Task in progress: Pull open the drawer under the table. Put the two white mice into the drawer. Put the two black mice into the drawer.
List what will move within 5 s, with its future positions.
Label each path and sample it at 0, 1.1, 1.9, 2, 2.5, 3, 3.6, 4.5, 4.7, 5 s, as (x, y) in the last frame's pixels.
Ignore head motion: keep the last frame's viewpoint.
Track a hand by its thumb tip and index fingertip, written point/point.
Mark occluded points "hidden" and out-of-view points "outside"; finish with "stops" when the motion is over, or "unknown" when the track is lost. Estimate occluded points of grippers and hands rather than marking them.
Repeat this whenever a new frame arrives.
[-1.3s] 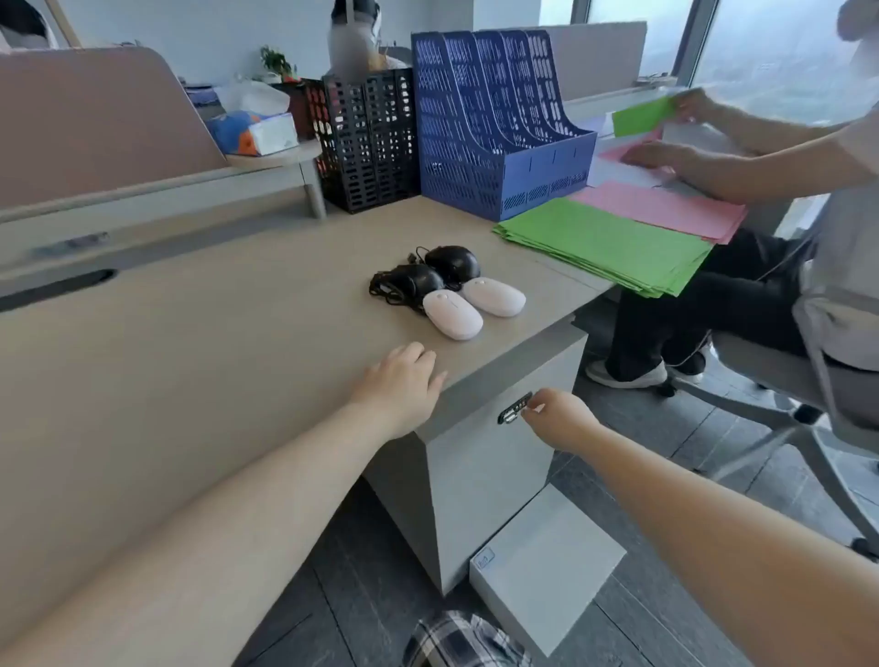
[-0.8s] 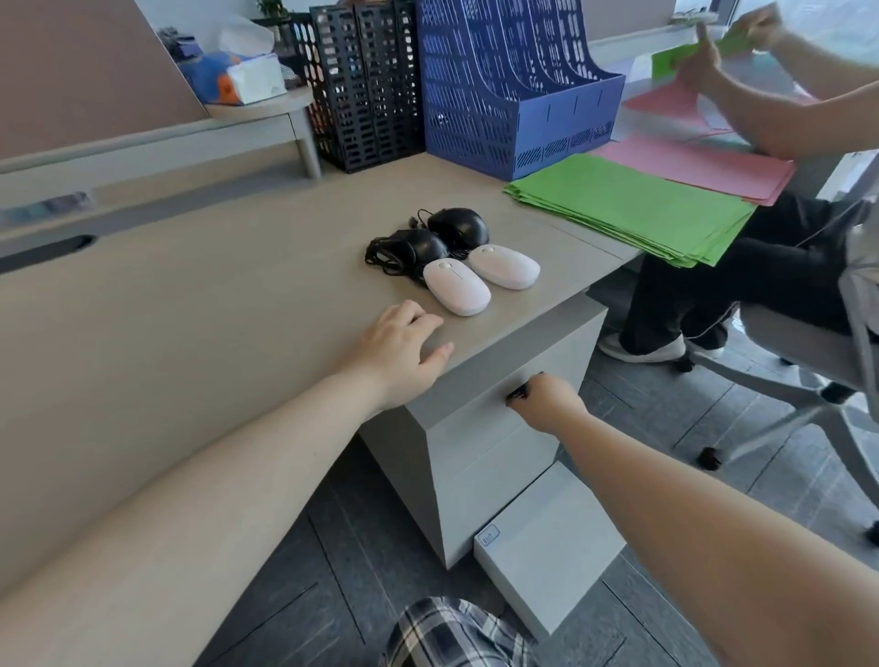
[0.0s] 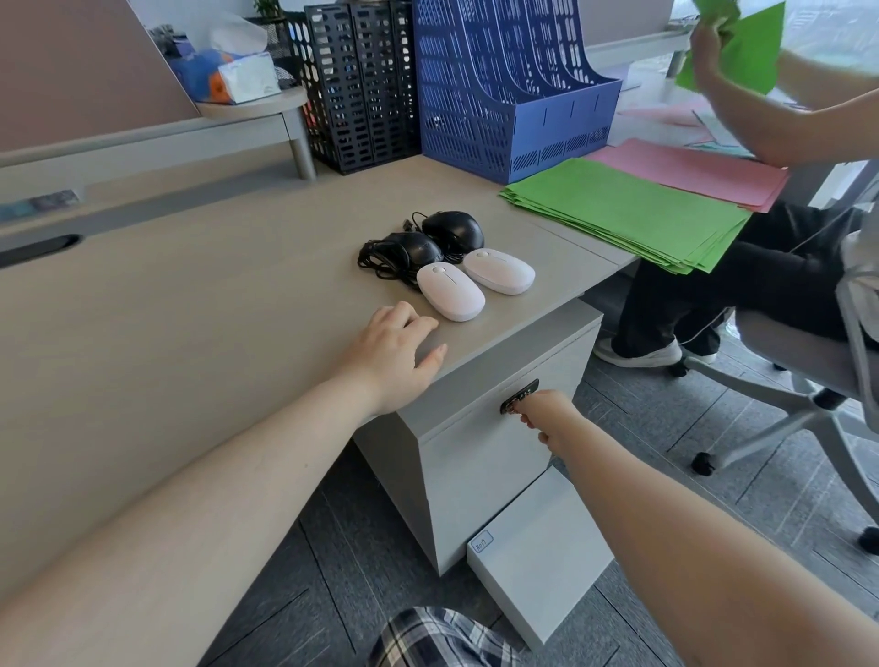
grey drawer with combination lock: (508, 396) (570, 489) (577, 496) stops
white wireless mouse: (450, 292) (450, 292) (457, 290) (459, 289) (503, 311) (565, 426) (522, 453) (510, 442) stops
white wireless mouse: (499, 271) (499, 271) (496, 269) (491, 268) (548, 285) (597, 390) (542, 413) stops
left hand: (439, 345)/(431, 320) (451, 385)/(439, 354) (489, 314)/(434, 253) (494, 311)/(435, 251) (540, 333)/(477, 255) (591, 446)/(540, 368) (545, 463)/(502, 403) (539, 386)/(530, 385) (514, 311)/(500, 317) (451, 291)/(408, 241)
right hand: (523, 409)/(518, 412) (660, 477)/(667, 496) (502, 278)/(514, 247) (486, 277)/(502, 248) (546, 305)/(565, 262) (601, 421)/(607, 356) (539, 434)/(556, 390) (569, 371)/(564, 379) (543, 306)/(550, 316) (476, 267)/(491, 231)

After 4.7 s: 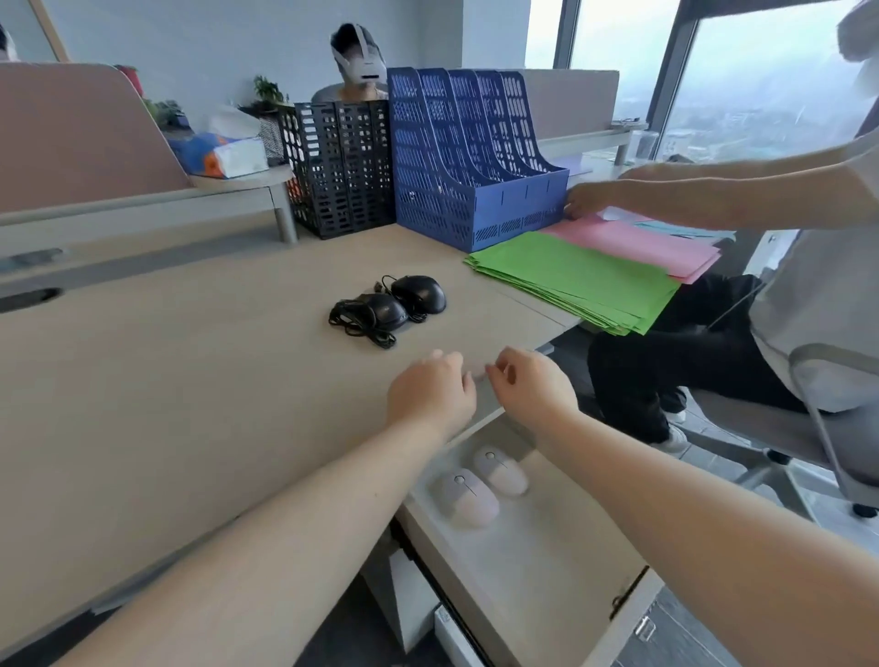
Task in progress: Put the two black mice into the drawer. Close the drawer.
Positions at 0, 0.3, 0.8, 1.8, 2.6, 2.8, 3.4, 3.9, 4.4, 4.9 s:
grey drawer with combination lock: (538, 557) (538, 557) (538, 557) (538, 557) (538, 557) (538, 557) (538, 557) (538, 557) (548, 548) (498, 493)
black wired mouse: (374, 314) (374, 314) (377, 309) (444, 384) (531, 540) (528, 543) (522, 573) (535, 589) stops
black wired mouse: (418, 294) (418, 294) (411, 291) (496, 355) (547, 503) (549, 518) (548, 521) (563, 529) stops
left hand: (465, 366)/(454, 372) (412, 347)/(374, 302) (400, 324)/(390, 293) (444, 391)/(461, 368) (530, 554)/(540, 524) (531, 553)/(541, 530) (530, 579)/(532, 547) (539, 534)/(526, 504) (484, 425)/(472, 418) (441, 365)/(426, 339)
right hand: (493, 362)/(500, 371) (435, 326)/(449, 294) (402, 300)/(414, 268) (506, 380)/(496, 335) (557, 526)/(545, 486) (557, 534)/(551, 500) (558, 545)/(544, 495) (591, 517)/(587, 496) (632, 522)/(642, 508) (561, 453)/(556, 453)

